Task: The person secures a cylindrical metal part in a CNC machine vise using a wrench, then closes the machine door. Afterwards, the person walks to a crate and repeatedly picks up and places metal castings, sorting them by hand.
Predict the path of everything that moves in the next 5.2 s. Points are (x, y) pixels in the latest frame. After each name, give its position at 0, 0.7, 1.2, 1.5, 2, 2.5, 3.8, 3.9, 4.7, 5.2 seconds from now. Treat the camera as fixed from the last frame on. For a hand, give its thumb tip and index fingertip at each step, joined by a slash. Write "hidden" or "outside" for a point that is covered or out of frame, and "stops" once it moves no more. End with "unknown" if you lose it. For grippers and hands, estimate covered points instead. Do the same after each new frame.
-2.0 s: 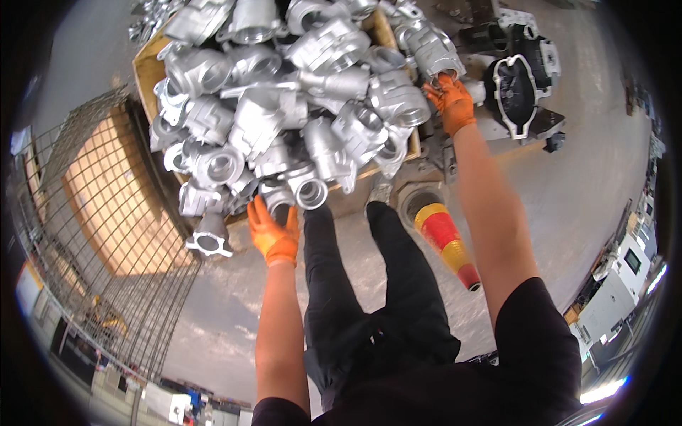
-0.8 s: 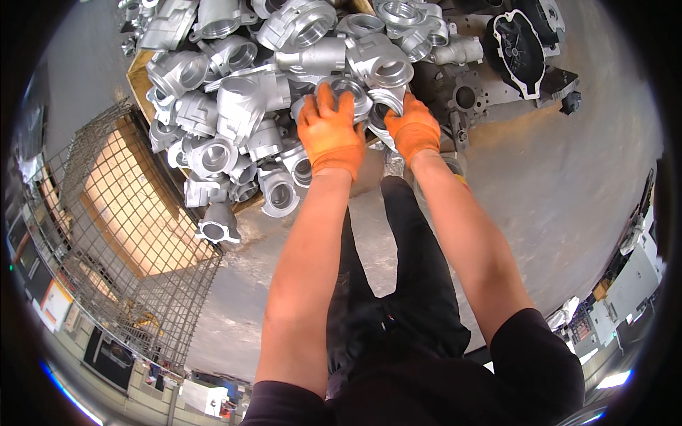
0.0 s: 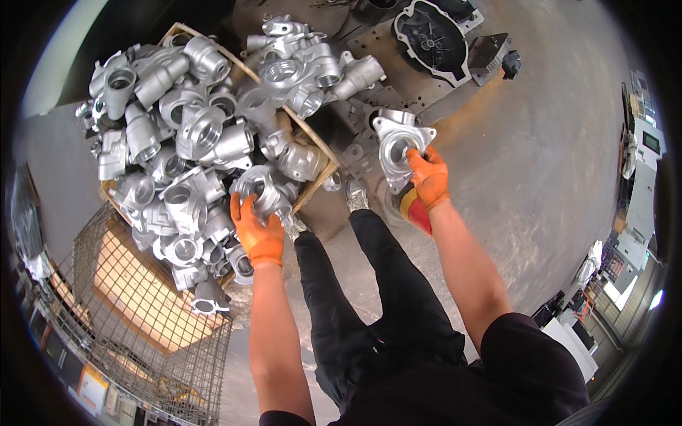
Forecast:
silver casting with triangular flange: (402, 144) (425, 110) (400, 85) (406, 78) (406, 78) hidden hidden hidden hidden hidden
silver elbow casting with round collar: (261, 192) (309, 233) (376, 188) (387, 156) (419, 115) (398, 75) (390, 78) (390, 78) (390, 78) hidden
silver elbow casting with wide bore: (294, 155) (294, 155) (294, 155) (294, 155) (294, 155) (294, 155) (292, 172) (305, 176) (422, 82) (393, 65)
left hand: (269, 215)/(254, 197) (316, 246)/(289, 231) (376, 202)/(361, 182) (387, 181)/(376, 153) (400, 176)/(388, 145) (317, 178)/(270, 170) (259, 175)/(288, 169) (273, 175)/(305, 166) (317, 200)/(305, 186) (281, 219)/(261, 215)
right hand: (407, 151)/(413, 149) (432, 110)/(443, 108) (408, 103)/(410, 100) (426, 140)/(415, 129) (436, 131)/(434, 118) (399, 78)/(403, 72) (354, 173)/(351, 146) (340, 183)/(336, 146) (428, 84)/(428, 87) (394, 78)/(398, 89)

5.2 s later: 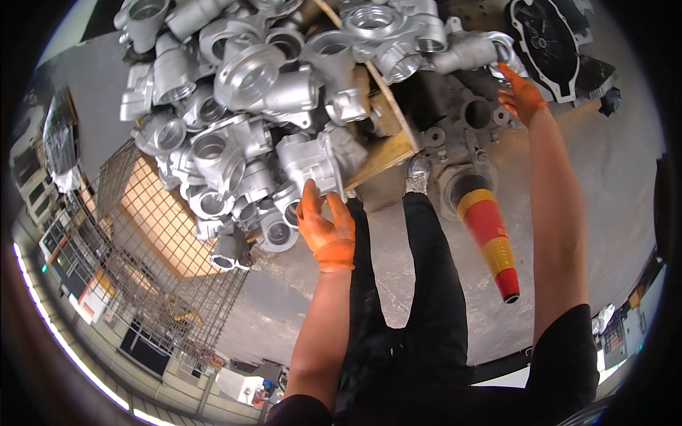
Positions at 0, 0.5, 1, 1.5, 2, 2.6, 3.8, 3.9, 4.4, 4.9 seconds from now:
stepped silver casting with flange: (311, 163) (309, 163) (314, 164) (490, 90) (491, 99) (463, 109) stops
silver elbow casting with small lug: (346, 147) (346, 147) (346, 147) (346, 147) (346, 147) (344, 146) (322, 246) (323, 249) (319, 257) (314, 256)
left hand: (332, 194)/(309, 183) (316, 169)/(285, 165) (309, 167)/(285, 154) (309, 210)/(290, 196) (310, 215)/(290, 203) (316, 241)/(298, 224) (341, 294)/(277, 235) (344, 297)/(273, 238) (350, 300)/(266, 253) (317, 274)/(302, 241)
right hand: (500, 67)/(499, 79) (429, 162)/(419, 150) (342, 202)/(352, 197) (493, 143)/(485, 132) (476, 136)/(475, 137) (351, 147)/(363, 139) (349, 256)/(331, 239) (348, 259)/(330, 244) (340, 267)/(327, 241) (348, 277)/(340, 252)

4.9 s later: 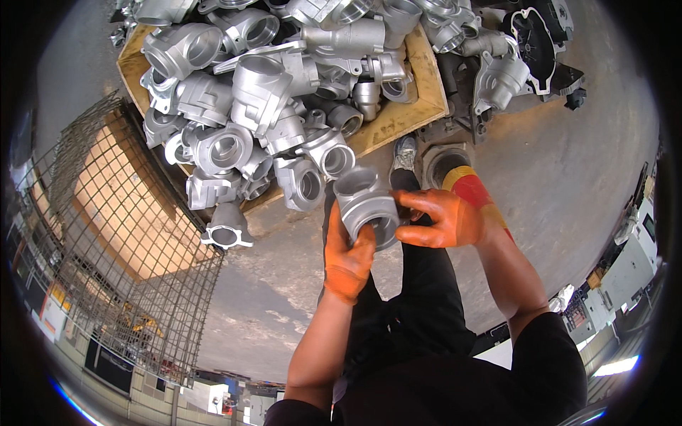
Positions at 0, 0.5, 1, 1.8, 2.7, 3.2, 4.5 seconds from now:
silver elbow casting with small lug: (367, 207) (374, 223) (364, 226) (396, 222) (416, 234) (383, 224) (392, 229)
silver flanged elbow casting: (397, 18) (397, 18) (399, 15) (439, 61) (435, 11) outside outside
left hand: (371, 226)/(349, 191) (374, 241)/(357, 208) (358, 245)/(348, 211) (381, 248)/(376, 201) (398, 249)/(395, 209) (372, 236)/(367, 204) (381, 242)/(385, 218)
right hand: (406, 226)/(395, 200) (388, 49)/(414, 42) (410, 16)/(415, 1) (445, 89)/(442, 73) (460, 35)/(458, 21) outside outside

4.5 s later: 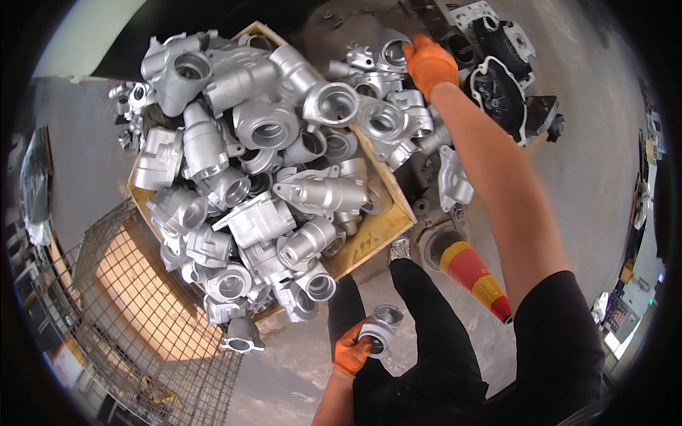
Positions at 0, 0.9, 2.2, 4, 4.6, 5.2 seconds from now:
long tapered silver casting: (324, 192) (324, 192) (424, 70) hidden hidden hidden
ribbed silver casting with flat flange: (258, 222) (258, 222) (258, 222) (418, 73) hidden hidden
silver housing with triangular flange: (263, 261) (263, 261) (263, 261) (263, 261) (263, 261) (310, 231)
left hand: (372, 340)/(374, 319) (366, 335)/(370, 316) (359, 330)/(370, 314) (371, 337)/(371, 324) (382, 327)/(379, 311) (379, 331)/(376, 315)
right hand: (410, 46)/(418, 47) (346, 193)/(345, 154) (424, 78)/(436, 78) (436, 82)/(438, 77) (277, 284)/(302, 263) (364, 236)/(369, 246)

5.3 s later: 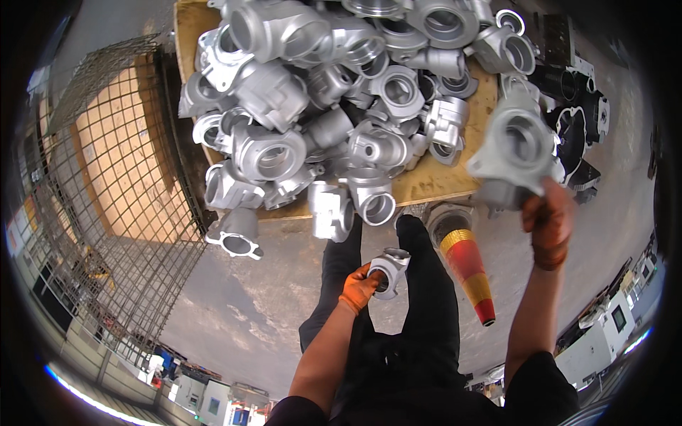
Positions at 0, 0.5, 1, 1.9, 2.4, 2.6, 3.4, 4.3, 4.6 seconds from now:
silver elbow casting with small lug: (388, 273) (389, 272) (396, 269) (380, 274) (407, 317) (428, 335) (375, 292) (369, 281) (370, 281)
silver housing with triangular flange: (515, 152) (553, 78) (537, 98) hidden hidden hidden hidden hidden hidden
large silver domed elbow casting: (379, 146) (379, 146) (379, 146) (428, 140) (474, 199) (478, 216) (531, 172) (538, 98) (538, 94)
left hand: (380, 278)/(382, 262) (381, 282)/(381, 266) (389, 278)/(389, 262) (364, 282)/(372, 263) (385, 328)/(394, 283) (406, 347)/(412, 297) (360, 294)/(369, 277) (361, 290)/(363, 273) (363, 290)/(363, 273)
right hand: (556, 191)/(535, 185) (562, 82)/(560, 98) (541, 105)/(541, 97) (437, 159)/(440, 132) (494, 240)/(482, 180) (494, 222)/(475, 191) (536, 183)/(530, 182) (541, 99)/(560, 93) (539, 87)/(560, 80)

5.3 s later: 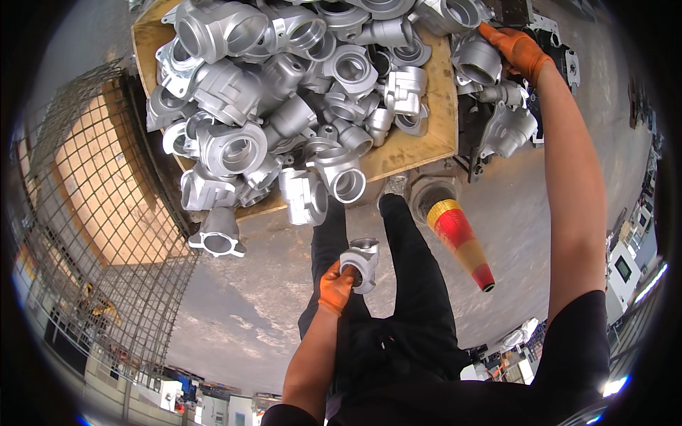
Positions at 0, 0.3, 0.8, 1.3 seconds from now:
small silver collared casting: (406, 91) (406, 91) (406, 91) (414, 106)
right hand: (482, 29)/(491, 41) (495, 36)/(512, 29) (397, 113)/(433, 90) (416, 119)/(439, 101)

